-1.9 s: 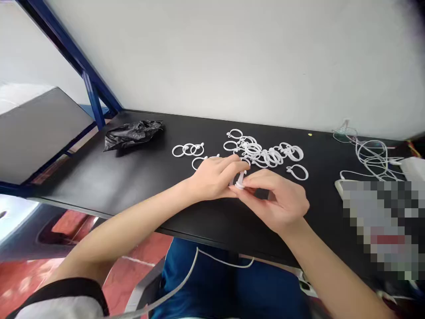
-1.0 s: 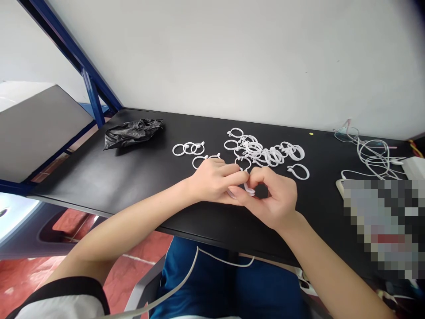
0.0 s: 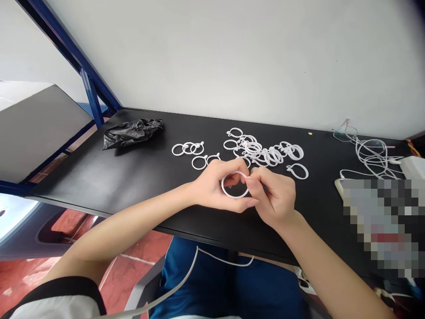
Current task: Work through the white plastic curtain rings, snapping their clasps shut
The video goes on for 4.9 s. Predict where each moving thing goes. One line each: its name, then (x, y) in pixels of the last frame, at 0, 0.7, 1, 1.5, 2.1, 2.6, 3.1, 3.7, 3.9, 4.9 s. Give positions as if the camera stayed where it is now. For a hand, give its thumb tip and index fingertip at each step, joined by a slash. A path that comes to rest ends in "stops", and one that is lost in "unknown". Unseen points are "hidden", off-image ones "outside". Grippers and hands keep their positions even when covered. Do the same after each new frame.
white plastic curtain ring: (234, 184) (225, 189) (224, 190) (221, 192) (219, 191) (219, 192) (219, 191) (226, 185) (227, 150) hidden
left hand: (257, 204)/(240, 185) (245, 191)/(232, 187) (244, 190)/(231, 188) (241, 193)/(230, 191) (239, 192)/(229, 192) (238, 190)/(228, 191) (239, 191)/(229, 191) (242, 184)/(238, 182) (236, 151)/(228, 149) (223, 162)/(219, 158)
right hand: (246, 177)/(253, 195) (258, 186)/(247, 184) (248, 190)/(240, 191) (242, 195)/(237, 195) (240, 193)/(238, 195) (239, 193)/(239, 198) (239, 193)/(240, 197) (242, 185)/(242, 188) (248, 165)/(249, 166) (244, 179)/(245, 180)

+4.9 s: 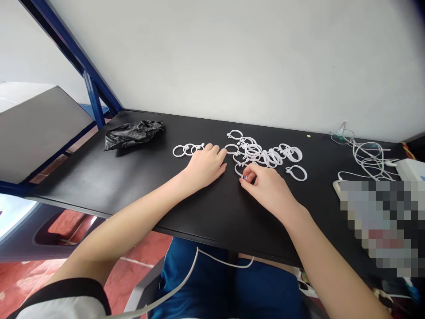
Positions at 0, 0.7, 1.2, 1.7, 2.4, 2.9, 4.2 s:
white plastic curtain ring: (242, 168) (250, 160) (245, 171) (240, 174) (231, 165) stops
left hand: (223, 163)/(219, 159) (235, 164)/(240, 154) (253, 173)/(252, 162) (251, 173)/(248, 167) (256, 185)/(242, 165) (248, 181)/(242, 166) (251, 175)/(237, 166)
right hand: (244, 180)/(244, 181) (262, 157)/(262, 161) (256, 163)/(256, 166) (250, 167)/(250, 167) (251, 168)/(247, 168) (242, 177)/(243, 172) (247, 174)/(247, 172)

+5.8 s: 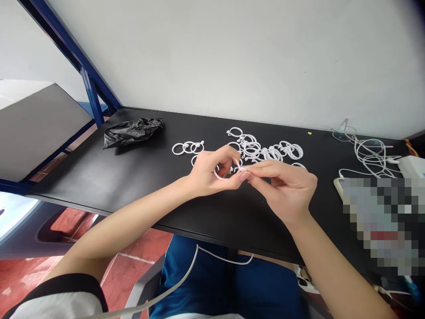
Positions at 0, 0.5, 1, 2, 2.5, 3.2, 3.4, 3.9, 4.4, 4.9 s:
white plastic curtain ring: (226, 168) (225, 150) hidden hidden hidden hidden hidden hidden hidden hidden
white plastic curtain ring: hidden (234, 164) (234, 164) (234, 169) (236, 164) (240, 162) (241, 163) (241, 170) (241, 171) (242, 175)
left hand: (251, 175)/(235, 169) (236, 153)/(226, 148) (223, 155)/(215, 152) (229, 157)/(220, 150) (228, 158)/(240, 153) (244, 166)/(248, 152) (244, 166)/(247, 151) (250, 180)/(250, 158) (251, 184)/(248, 160) (252, 194)/(251, 164)
right hand: (244, 176)/(244, 177) (243, 164)/(242, 160) (241, 180)/(229, 173) (240, 179)/(231, 177) (241, 169)/(236, 165) (240, 167)/(243, 158) (241, 165)/(244, 159) (241, 170)/(247, 167) (241, 170)/(247, 168) (240, 174)/(248, 171)

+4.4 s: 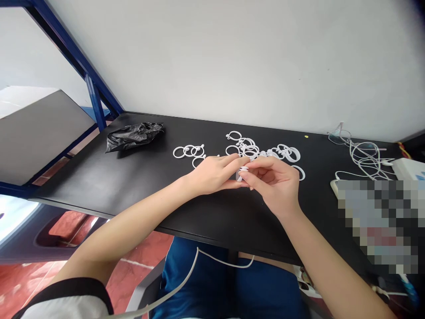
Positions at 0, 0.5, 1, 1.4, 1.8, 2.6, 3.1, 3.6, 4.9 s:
white plastic curtain ring: (240, 174) (241, 177) (239, 176) (239, 178) (240, 179) (240, 180) (240, 180) (229, 172) (230, 173)
white plastic curtain ring: hidden hidden hidden hidden hidden hidden hidden (260, 160) (250, 154)
left hand: (250, 186)/(247, 163) (251, 196)/(250, 167) (250, 193)/(246, 166) (248, 186)/(248, 170) (248, 191)/(248, 171) (249, 193)/(248, 173) (248, 187)/(249, 171) (239, 182)/(226, 169) (248, 180)/(245, 158)
right hand: (240, 173)/(246, 170) (239, 177)/(247, 174) (242, 177)/(247, 174) (238, 181)/(241, 178) (239, 182)/(242, 180) (240, 182)/(244, 182) (240, 182)/(243, 182) (268, 151)/(267, 151) (254, 158)/(257, 152)

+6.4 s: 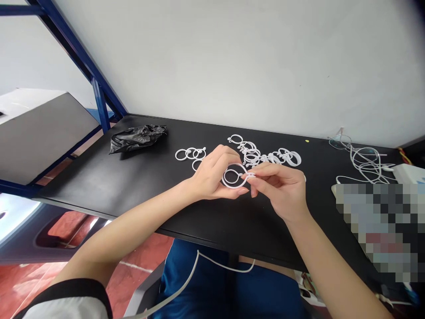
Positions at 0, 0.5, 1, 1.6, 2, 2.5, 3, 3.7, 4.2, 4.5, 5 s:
white plastic curtain ring: (234, 175) (231, 176) (231, 176) (231, 176) (231, 176) (231, 176) (232, 172) stops
left hand: (251, 196)/(243, 168) (245, 185)/(236, 173) (243, 181)/(238, 172) (244, 183)/(238, 173) (243, 182)/(237, 173) (242, 182)/(238, 172) (242, 178)/(238, 170) (236, 171)/(230, 164) (237, 175)/(228, 166) stops
right hand: (247, 180)/(250, 179) (244, 183)/(248, 178) (246, 181)/(248, 179) (246, 181)/(249, 180) (246, 180)/(249, 182) (246, 179)/(249, 182) (244, 177)/(246, 176) (248, 175)/(247, 165) (247, 176)/(249, 162) (248, 177)/(248, 165) (252, 176)/(250, 176)

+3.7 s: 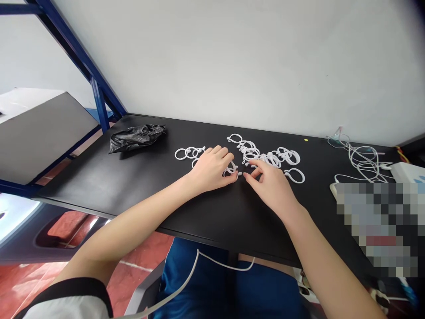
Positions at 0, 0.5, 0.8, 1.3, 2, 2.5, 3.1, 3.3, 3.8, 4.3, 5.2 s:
white plastic curtain ring: (252, 163) (252, 163) (251, 163) (249, 168) (249, 168) (249, 157) (244, 166) (244, 166) (243, 166) (243, 167) (246, 176)
left hand: (236, 171)/(229, 164) (236, 174)/(227, 165) (236, 175)/(226, 166) (236, 176)/(226, 167) (233, 172)/(224, 171) (234, 169)/(226, 166) (245, 173)/(252, 154) (244, 172)/(253, 156) (244, 171)/(250, 158) (244, 171)/(250, 159) (252, 195)/(255, 169)
right hand: (247, 174)/(247, 164) (246, 175)/(248, 161) (248, 176)/(247, 164) (251, 175)/(249, 175) (251, 177)/(249, 177) (246, 166)/(250, 169) (240, 174)/(244, 178) (239, 174)/(243, 178) (242, 176)/(249, 166) (245, 174)/(249, 170) (249, 176)/(252, 173)

